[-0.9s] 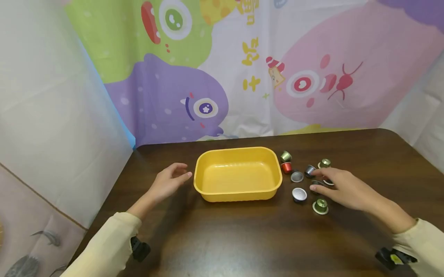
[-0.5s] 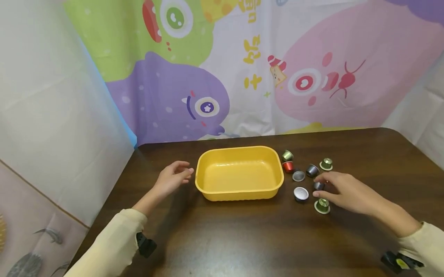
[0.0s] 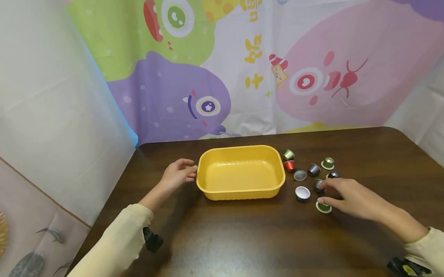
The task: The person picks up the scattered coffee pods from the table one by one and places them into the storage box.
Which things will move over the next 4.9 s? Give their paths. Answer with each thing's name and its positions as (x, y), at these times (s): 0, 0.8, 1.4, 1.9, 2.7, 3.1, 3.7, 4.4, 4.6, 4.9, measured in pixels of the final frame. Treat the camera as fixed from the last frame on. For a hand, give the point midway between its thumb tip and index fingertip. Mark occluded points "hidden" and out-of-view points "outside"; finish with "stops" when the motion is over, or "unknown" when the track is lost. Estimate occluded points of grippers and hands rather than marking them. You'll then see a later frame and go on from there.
yellow plastic storage box: (241, 172) (241, 172) (241, 173) (241, 173) (241, 180) (241, 184) (243, 188) (245, 192) stops
left hand: (195, 163) (199, 166) (200, 168) (200, 169) (198, 175) (199, 177) (200, 181) (200, 184) stops
right hand: (310, 192) (310, 198) (310, 199) (310, 201) (312, 204) (311, 205) (312, 207) (310, 203) (309, 202) (308, 200)

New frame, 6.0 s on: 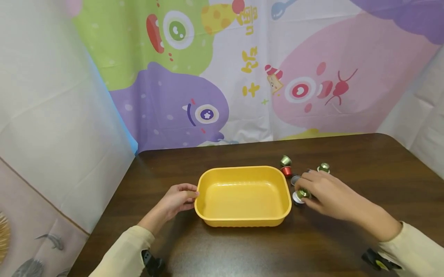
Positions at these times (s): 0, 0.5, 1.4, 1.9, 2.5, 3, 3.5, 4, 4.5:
green coffee pod: (302, 194) (295, 191) (279, 189) (269, 188) (259, 185) (248, 185) (238, 181) (231, 185) (227, 188)
right hand: (293, 194) (286, 191) (272, 187) (263, 187) (253, 185) (242, 182) (234, 180) (227, 183) (224, 187)

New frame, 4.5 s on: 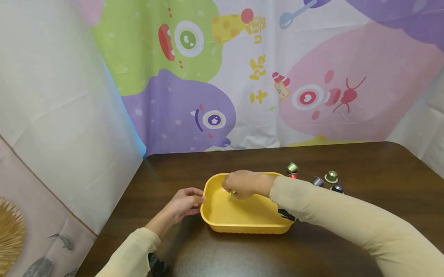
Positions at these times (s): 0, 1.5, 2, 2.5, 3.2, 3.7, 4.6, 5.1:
green coffee pod: (233, 192) (222, 197) stops
right hand: (230, 192) (218, 193) (218, 192) (218, 189) (229, 186) (232, 182) (252, 181) (265, 184)

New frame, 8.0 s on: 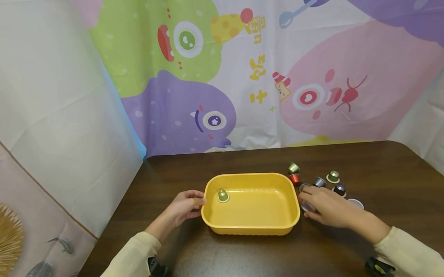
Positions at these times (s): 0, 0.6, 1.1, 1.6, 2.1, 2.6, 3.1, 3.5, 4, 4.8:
dark coffee pod with white top: (308, 206) (309, 204) (309, 202) (308, 197) (304, 191) (297, 186) (290, 185) (287, 185) (282, 184) (269, 182)
right hand: (294, 204) (296, 203) (296, 201) (295, 195) (292, 191) (284, 186) (277, 184) (275, 184) (272, 184) (258, 182)

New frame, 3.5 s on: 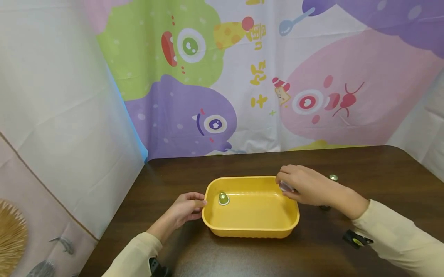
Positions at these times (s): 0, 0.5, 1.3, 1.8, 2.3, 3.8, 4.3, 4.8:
dark coffee pod with white top: (287, 187) (282, 186) (268, 184) (260, 185) (253, 185) (232, 191) (232, 195) (233, 197)
right hand: (274, 186) (271, 186) (258, 185) (252, 185) (246, 185) (229, 190) (231, 196) (230, 196)

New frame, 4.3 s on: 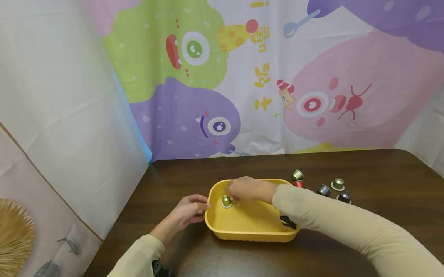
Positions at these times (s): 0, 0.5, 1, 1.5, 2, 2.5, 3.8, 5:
right hand: (235, 198) (234, 198) (236, 194) (244, 194) (254, 191) (262, 191) (297, 192) (332, 205)

